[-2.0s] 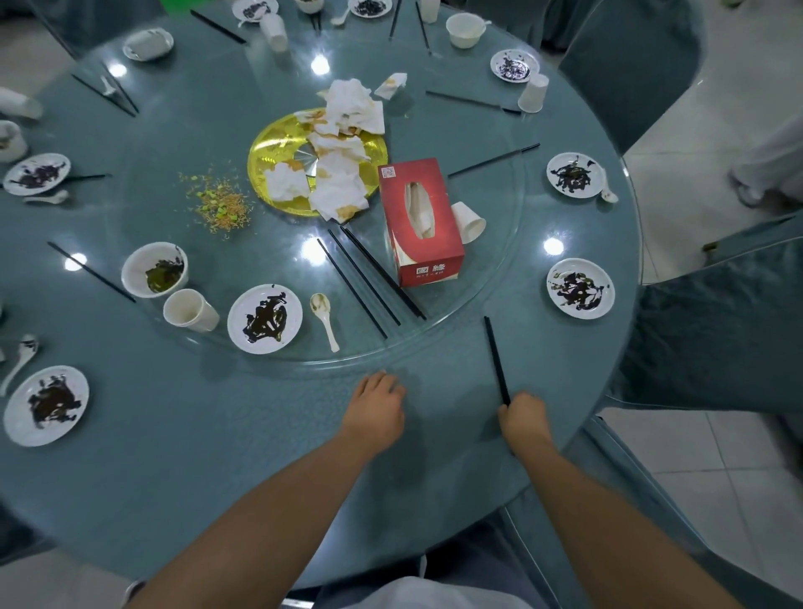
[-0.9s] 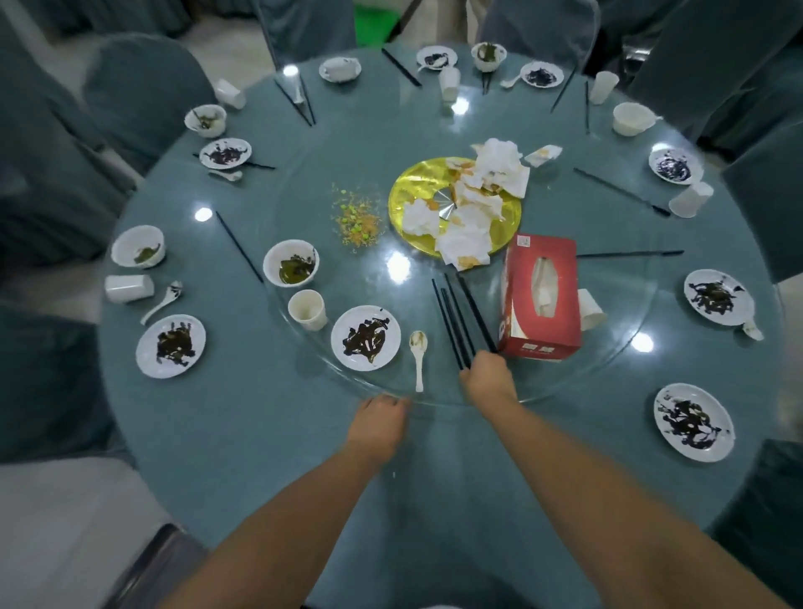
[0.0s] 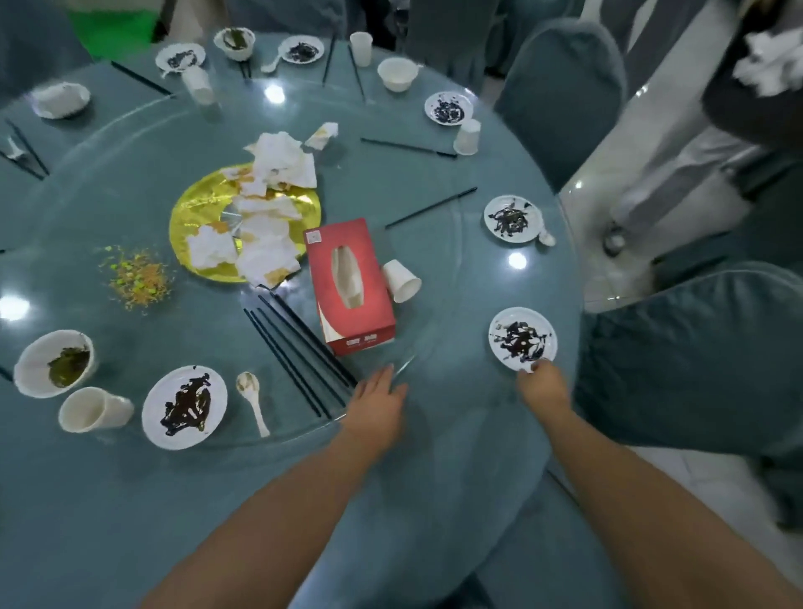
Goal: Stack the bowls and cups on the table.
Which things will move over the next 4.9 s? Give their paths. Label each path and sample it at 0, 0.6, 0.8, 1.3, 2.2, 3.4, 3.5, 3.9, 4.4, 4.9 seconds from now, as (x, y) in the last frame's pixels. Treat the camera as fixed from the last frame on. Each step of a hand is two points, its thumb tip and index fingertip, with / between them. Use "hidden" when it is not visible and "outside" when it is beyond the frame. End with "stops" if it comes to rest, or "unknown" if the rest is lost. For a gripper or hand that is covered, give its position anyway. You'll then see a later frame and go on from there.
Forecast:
white saucer with sauce and green bits: (522, 339) (508, 348) (471, 378) (293, 455) (213, 408) outside outside outside outside (150, 533)
white saucer with dark sauce: (184, 407) (184, 407) (184, 407) (184, 407) (200, 413) outside outside outside outside (140, 545)
white saucer with brown sauce: outside outside outside outside outside outside outside outside outside (146, 539)
left hand: (394, 407)/(401, 382) (387, 429)/(392, 405) (355, 461)/(357, 436) (218, 592)/(214, 551) (170, 494)/(173, 472) outside outside outside outside (91, 596)/(111, 585)
right hand: (524, 373)/(532, 374) (523, 384)/(527, 382) (494, 415)/(493, 407) (330, 475)/(328, 462) (238, 391)/(240, 392) outside outside outside (28, 542)/(24, 549) (180, 523)/(168, 519)

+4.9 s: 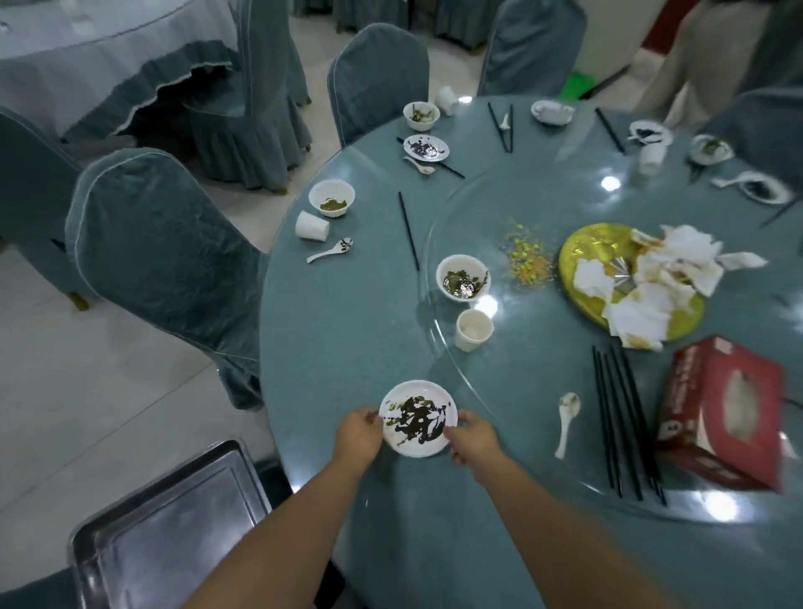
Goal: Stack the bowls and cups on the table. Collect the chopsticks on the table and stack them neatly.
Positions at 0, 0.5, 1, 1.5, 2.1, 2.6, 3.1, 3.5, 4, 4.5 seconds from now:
white saucer with sauce and green bits: (418, 418) (489, 396) (506, 382) (514, 383) stops
white saucer with dark sauce: (418, 421) (505, 403) (531, 390) (543, 395) hidden hidden hidden hidden hidden hidden
white saucer with brown sauce: (418, 421) (494, 400) (514, 387) (523, 388) hidden hidden hidden hidden hidden hidden
left hand: (378, 419)/(385, 424) (466, 410)/(466, 409) (502, 413)/(499, 409) (542, 443)/(550, 438) (636, 576)/(630, 570) outside unknown
right hand: (451, 437)/(445, 425) (544, 427)/(540, 430) (626, 470)/(623, 476) (669, 506)/(668, 518) outside outside unknown

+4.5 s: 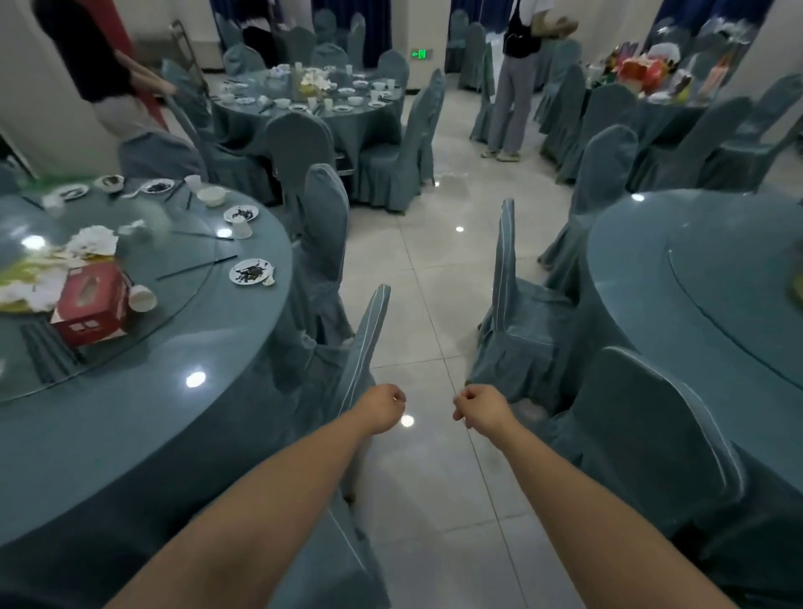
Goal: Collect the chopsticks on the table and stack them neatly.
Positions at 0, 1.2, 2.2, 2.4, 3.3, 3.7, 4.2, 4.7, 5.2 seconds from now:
white saucer with dark leftovers: (251, 271) (251, 271) (251, 271) (251, 271) (251, 271) (251, 271) (251, 272) (233, 290) (198, 293)
round glass turntable: (69, 289) (69, 289) (69, 289) (69, 289) (99, 210) (100, 212) (99, 212) (97, 216) (94, 220)
left hand: (397, 402)/(403, 403) (351, 247)/(354, 252) (286, 245)/(286, 252) (271, 262)/(272, 268) (246, 292)/(247, 297) (242, 282)/(246, 287) (242, 285)/(241, 288) (228, 304)/(229, 307) (205, 308)/(203, 308)
right hand: (461, 400)/(456, 409) (381, 227)/(382, 234) (290, 221)/(295, 223) (272, 236)/(278, 238) (214, 285)/(189, 297) (213, 283)/(192, 293) (210, 275)/(204, 284) (210, 271)/(209, 277) (211, 268)/(210, 274)

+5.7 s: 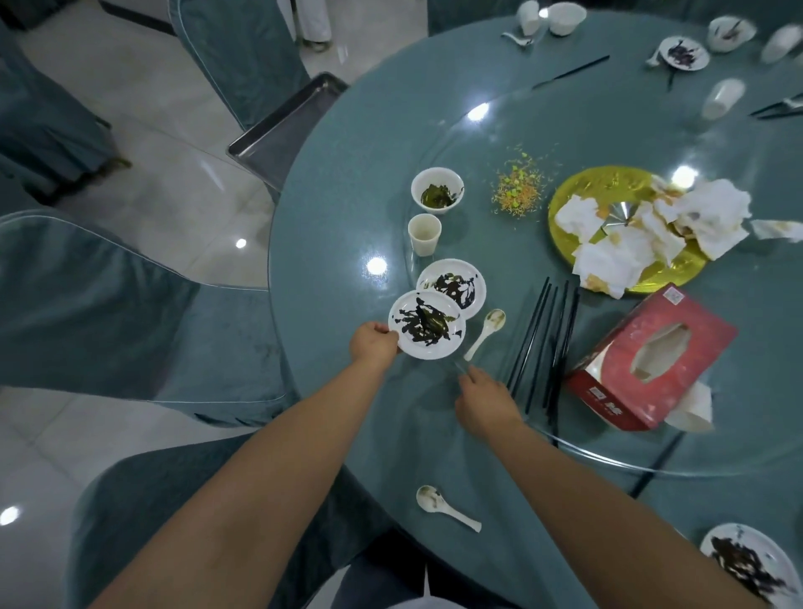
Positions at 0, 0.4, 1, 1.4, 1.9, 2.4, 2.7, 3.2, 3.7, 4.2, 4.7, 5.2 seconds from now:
white saucer with dark leftovers: (427, 324) (456, 321) (487, 336) stops
white ceramic spoon: (445, 507) (445, 507) (445, 507) (442, 504) (499, 406) (515, 358) (611, 408) stops
white cup nested with clear glass: (658, 540) (658, 540) (658, 540) (658, 540) (658, 540) (658, 540) (658, 540) (658, 540) (635, 541) (576, 436) (466, 320) (469, 319)
left hand: (392, 339)/(391, 333) (424, 333)/(427, 334) (427, 367)/(432, 353) (438, 366)/(446, 357) (427, 365)/(437, 359) (426, 384)/(433, 379) (438, 384)/(445, 379) (530, 419)/(530, 422) (533, 449)/(540, 442) (548, 459)/(562, 399) (461, 348)/(451, 301) (474, 336)/(478, 294)
right hand: (464, 397)/(463, 378) (487, 418)/(487, 398) (483, 455)/(483, 450) (453, 520)/(457, 503) (504, 428)/(501, 429) (516, 369)/(517, 371) (527, 374)/(529, 383) (657, 475)/(658, 483) (638, 554)/(648, 527) (586, 457)/(592, 432) (496, 350)/(506, 338) (491, 354)/(499, 340)

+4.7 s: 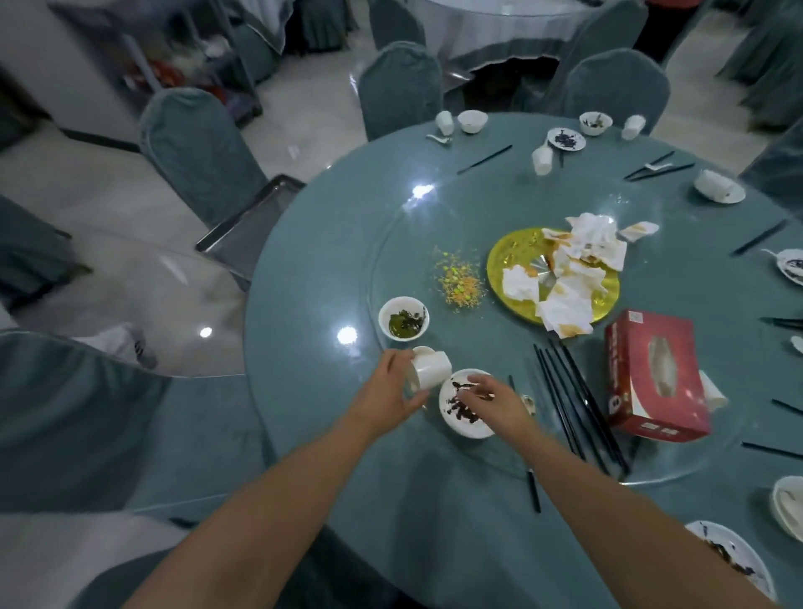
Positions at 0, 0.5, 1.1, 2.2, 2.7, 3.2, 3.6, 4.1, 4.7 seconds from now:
round glass turntable: (552, 295) (552, 295) (552, 295) (552, 295) (551, 296) (545, 298) (540, 283) stops
white cup nested with clear glass: (429, 370) (433, 370) (450, 384) (453, 400) (468, 403) stops
left hand: (428, 395)/(414, 356) (439, 384)/(437, 347) (449, 401)/(458, 367) (454, 414)/(453, 375) (469, 422)/(476, 383) (519, 459)/(525, 445) (566, 551)/(599, 547) outside outside
right hand: (459, 393)/(465, 381) (458, 398)/(463, 385) (463, 403)/(467, 386) (447, 416)/(451, 393) (521, 421)/(522, 423) (578, 514)/(586, 530) outside outside outside

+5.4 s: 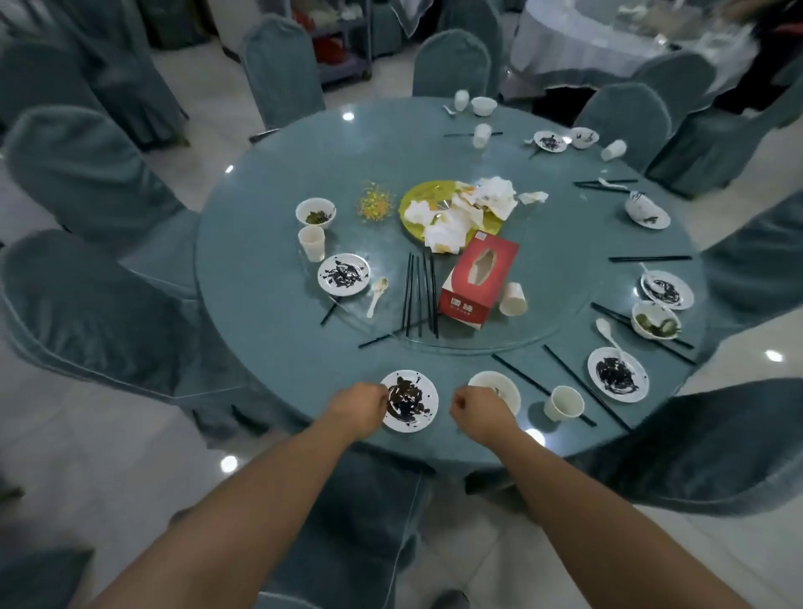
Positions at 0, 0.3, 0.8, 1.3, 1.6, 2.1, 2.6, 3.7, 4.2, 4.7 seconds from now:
black chopstick: (333, 309) (333, 309) (333, 309) (333, 309) (333, 309) (336, 304) (337, 327) (393, 295) (405, 286) (411, 284)
black chopstick: (390, 334) (390, 334) (390, 334) (399, 331) (387, 325) (369, 304) (338, 325) (394, 295) (407, 286) (413, 283)
left hand: (382, 398)/(381, 400) (389, 386)/(386, 393) (388, 356)/(392, 363) (365, 343)/(362, 340) (344, 344)/(345, 342) (335, 320)/(324, 313) (312, 355)/(306, 357) (346, 345)/(342, 354) (358, 355)/(356, 361) (380, 383)/(377, 390)
right hand: (458, 404)/(460, 415) (468, 393)/(472, 405) (457, 340)/(469, 346) (420, 339)/(425, 345) (393, 336)/(394, 341) (389, 330)/(388, 335) (373, 354)/(376, 359) (396, 308)/(396, 316) (413, 298)/(413, 298) (404, 337)/(401, 337)

